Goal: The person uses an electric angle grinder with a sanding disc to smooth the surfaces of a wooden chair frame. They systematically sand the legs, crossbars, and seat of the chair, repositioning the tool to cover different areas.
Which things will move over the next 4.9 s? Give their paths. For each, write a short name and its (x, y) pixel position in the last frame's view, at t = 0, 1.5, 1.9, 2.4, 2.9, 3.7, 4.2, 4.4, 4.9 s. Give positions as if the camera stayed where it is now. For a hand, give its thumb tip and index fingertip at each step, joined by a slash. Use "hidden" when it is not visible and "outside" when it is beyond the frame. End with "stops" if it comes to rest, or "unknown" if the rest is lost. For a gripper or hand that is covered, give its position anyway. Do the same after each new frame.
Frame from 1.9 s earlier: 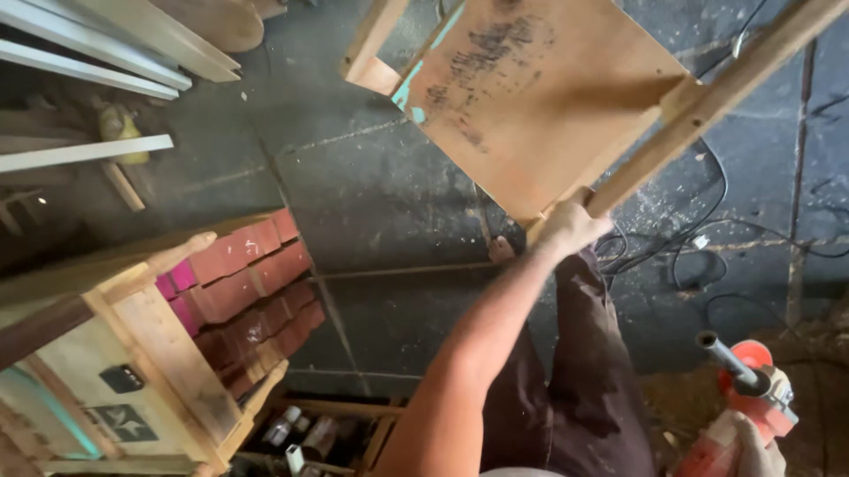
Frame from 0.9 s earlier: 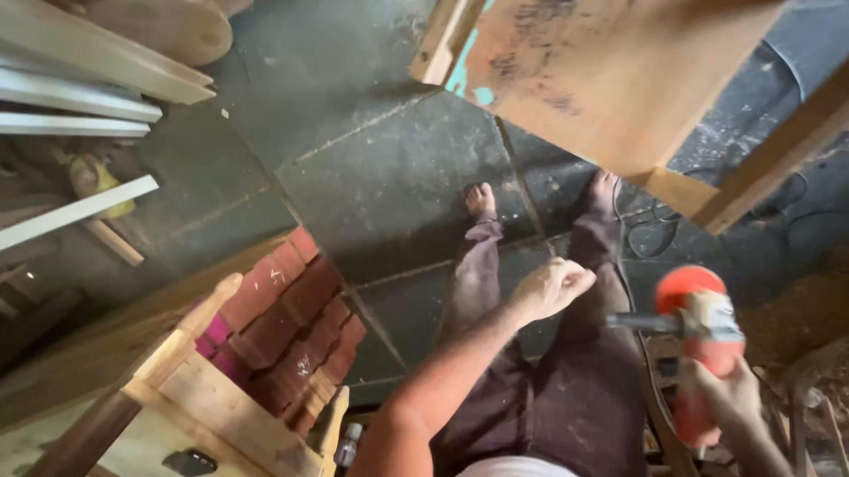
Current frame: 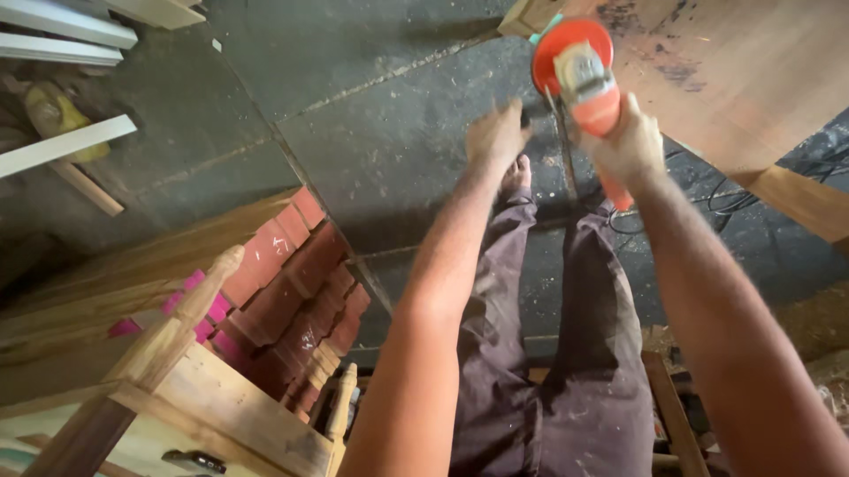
orange angle grinder: (589, 95) (551, 176) (662, 269) (669, 244) (700, 215) (711, 182) outside outside outside
left hand: (532, 130)/(516, 113) (506, 186)/(494, 168) (614, 228)/(615, 225) (624, 218)/(630, 206) (641, 179)/(660, 166) (685, 118)/(686, 118) outside outside outside
right hand: (576, 137)/(612, 112) (543, 211)/(578, 188) (641, 274)/(664, 274) (653, 261)/(694, 252) (687, 227)/(700, 231) (704, 174)/(713, 183) (843, 17)/outside outside outside

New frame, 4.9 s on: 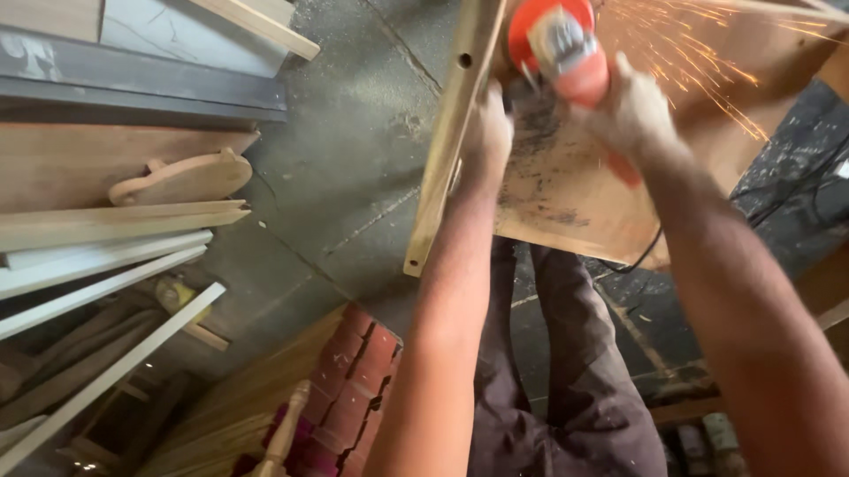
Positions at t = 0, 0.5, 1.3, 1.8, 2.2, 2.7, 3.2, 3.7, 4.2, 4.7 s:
orange angle grinder: (573, 64) (606, 159) (532, 246) (548, 114) (532, 179) (560, 120) (513, 234) (529, 215) (537, 240) (574, 232)
left hand: (504, 106)/(495, 91) (545, 186)/(535, 167) (513, 269)/(496, 260) (499, 150)/(482, 138) (530, 223)/(498, 205) (513, 167)/(500, 151) (510, 266)/(487, 256) (514, 249)/(497, 243) (516, 272)/(498, 265) (545, 264)/(528, 257)
right hand: (568, 114)/(605, 75) (606, 200)/(633, 165) (542, 277)/(558, 235) (544, 167)/(575, 121) (544, 218)/(554, 164) (565, 170)/(604, 117) (524, 274)/(529, 227) (531, 262)/(553, 216) (532, 285)/(547, 242) (568, 277)/(591, 236)

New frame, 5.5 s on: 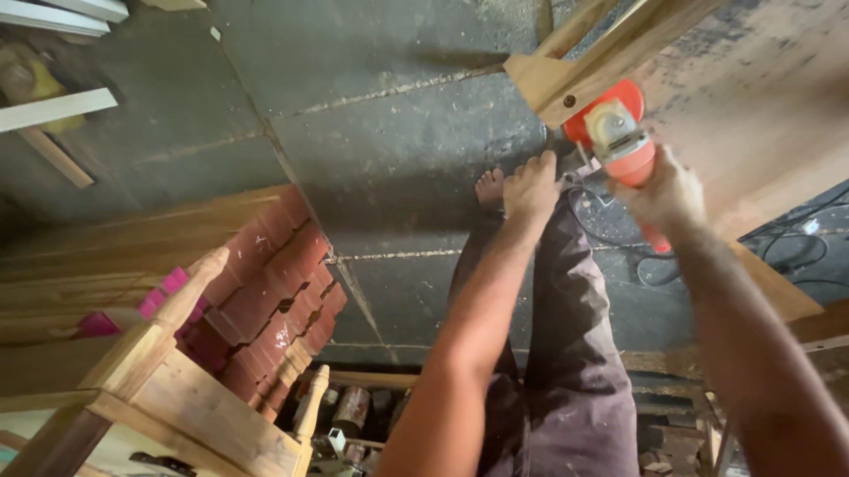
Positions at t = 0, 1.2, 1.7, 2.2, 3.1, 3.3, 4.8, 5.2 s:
orange angle grinder: (624, 151) (623, 131) (565, 193) (708, 33) (554, 163) (639, 113) (740, 132) (634, 209)
left hand: (564, 179)/(548, 163) (552, 146)/(546, 132) (516, 201)/(510, 181) (608, 46)/(611, 29) (498, 186)/(494, 168) (568, 120)/(569, 98) (712, 32)/(710, 33) (608, 155)/(613, 148)
right hand: (607, 185)/(647, 147) (600, 164)/(632, 146) (552, 221)/(587, 198) (697, 65)/(736, 46) (553, 193)/(583, 165) (632, 143)/(656, 129) (770, 111)/(790, 116) (614, 221)/(624, 219)

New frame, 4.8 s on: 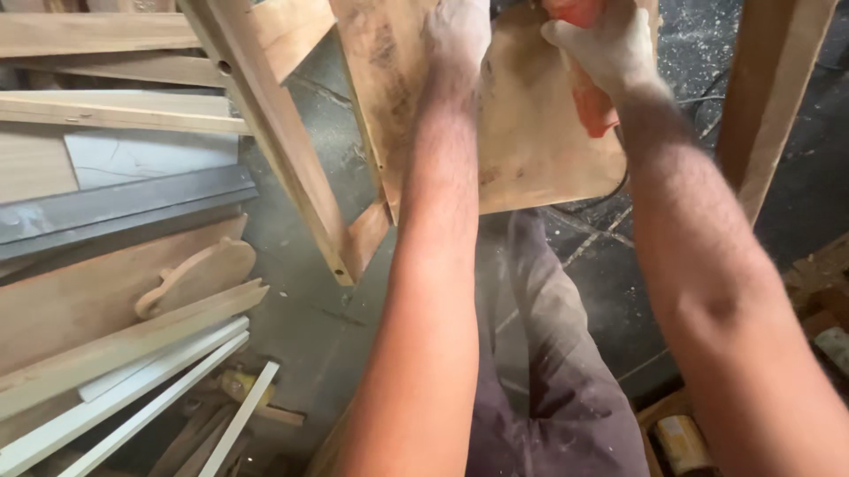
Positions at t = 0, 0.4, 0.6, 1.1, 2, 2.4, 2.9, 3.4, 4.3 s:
orange angle grinder: (584, 40) (579, 177) (584, 240) (566, 213) (592, 247) (508, 213) (545, 277) (734, 229) outside
left hand: (479, 11)/(484, 7) (510, 163)/(510, 155) (522, 223)/(521, 221) (509, 195)/(507, 196) (532, 210)/(531, 211) (452, 227)/(452, 211) (492, 296)/(482, 287) (639, 246)/(638, 226) (764, 62)/(737, 48)
right hand: (555, 35)/outside (568, 207)/(577, 196) (567, 260)/(597, 243) (549, 237)/(570, 217) (569, 261)/(595, 254) (504, 252)/(528, 229) (543, 321)/(567, 284) (720, 267)/(758, 226) outside

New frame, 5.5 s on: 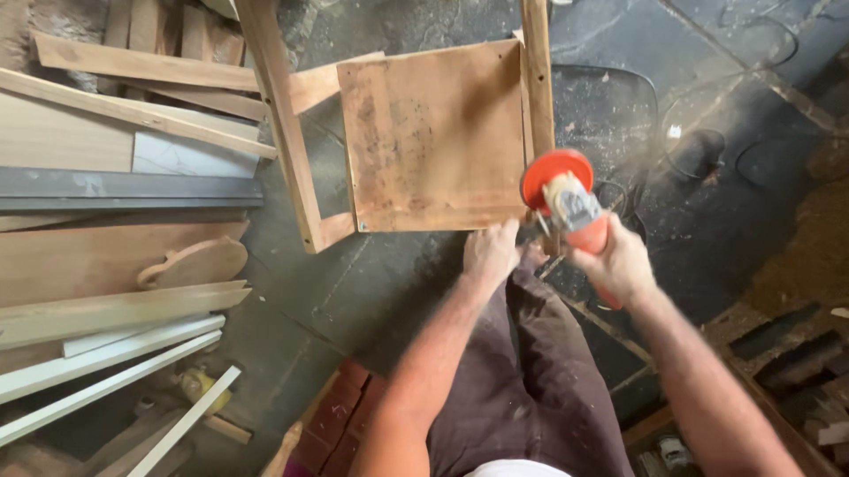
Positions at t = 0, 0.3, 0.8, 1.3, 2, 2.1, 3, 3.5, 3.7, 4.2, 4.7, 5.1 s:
orange angle grinder: (577, 216) (579, 293) (569, 181) (550, 163) (550, 135) (540, 102) (545, 216) (556, 195) (551, 136) (574, 300) (581, 326) (564, 258)
left hand: (528, 243)/(512, 234) (527, 314)/(522, 303) (505, 213)/(501, 196) (499, 191)/(488, 179) (522, 113)/(500, 119) (512, 60)/(488, 68) (521, 212)/(501, 195) (529, 194)/(509, 179) (521, 130)/(498, 118) (558, 302)/(539, 289) (569, 333)/(551, 319) (537, 266)/(516, 249)
right hand: (571, 252)/(591, 216) (577, 327)/(595, 292) (566, 216)/(578, 181) (543, 201)/(554, 164) (539, 157)/(534, 140) (528, 118)/(517, 109) (534, 234)/(525, 216) (542, 215)/(534, 200) (542, 156)/(530, 139) (564, 306)/(554, 291) (572, 330)/(562, 316) (551, 262)/(541, 243)

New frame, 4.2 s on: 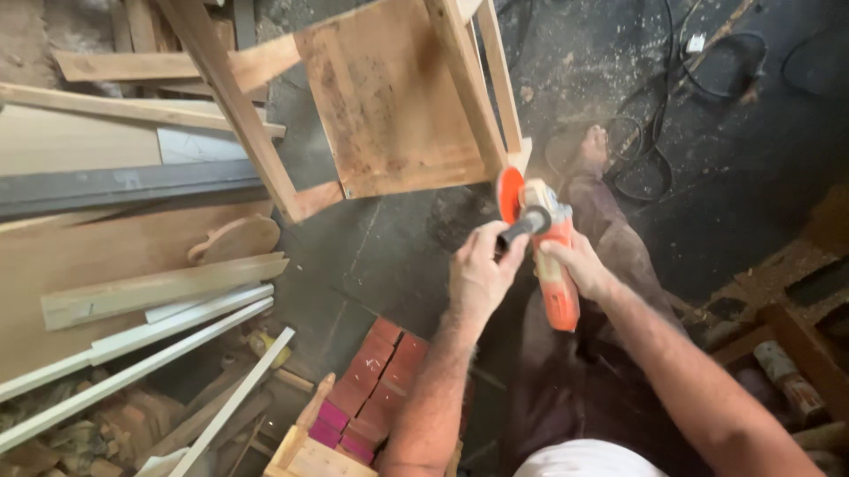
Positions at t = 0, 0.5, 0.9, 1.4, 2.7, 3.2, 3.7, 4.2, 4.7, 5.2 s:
orange angle grinder: (549, 236) (560, 263) (533, 194) (523, 134) (550, 218) (569, 260) (583, 183) (623, 297) (644, 246) (613, 223)
left hand: (523, 235)/(505, 224) (539, 266)/(522, 254) (497, 200)/(478, 185) (464, 213)/(450, 194) (493, 250)/(480, 230) (499, 290)/(491, 270) (519, 240)/(507, 219) (583, 340)/(571, 321) (631, 300)/(614, 280) (627, 279)/(609, 263)
right hand: (546, 245)/(538, 232) (558, 269)/(550, 257) (526, 201)/(519, 184) (535, 175)/(549, 133) (541, 235)/(548, 212) (553, 279)/(580, 249) (584, 233)/(611, 193) (630, 334)/(642, 297) (656, 293)/(677, 256) (620, 262)/(628, 221)

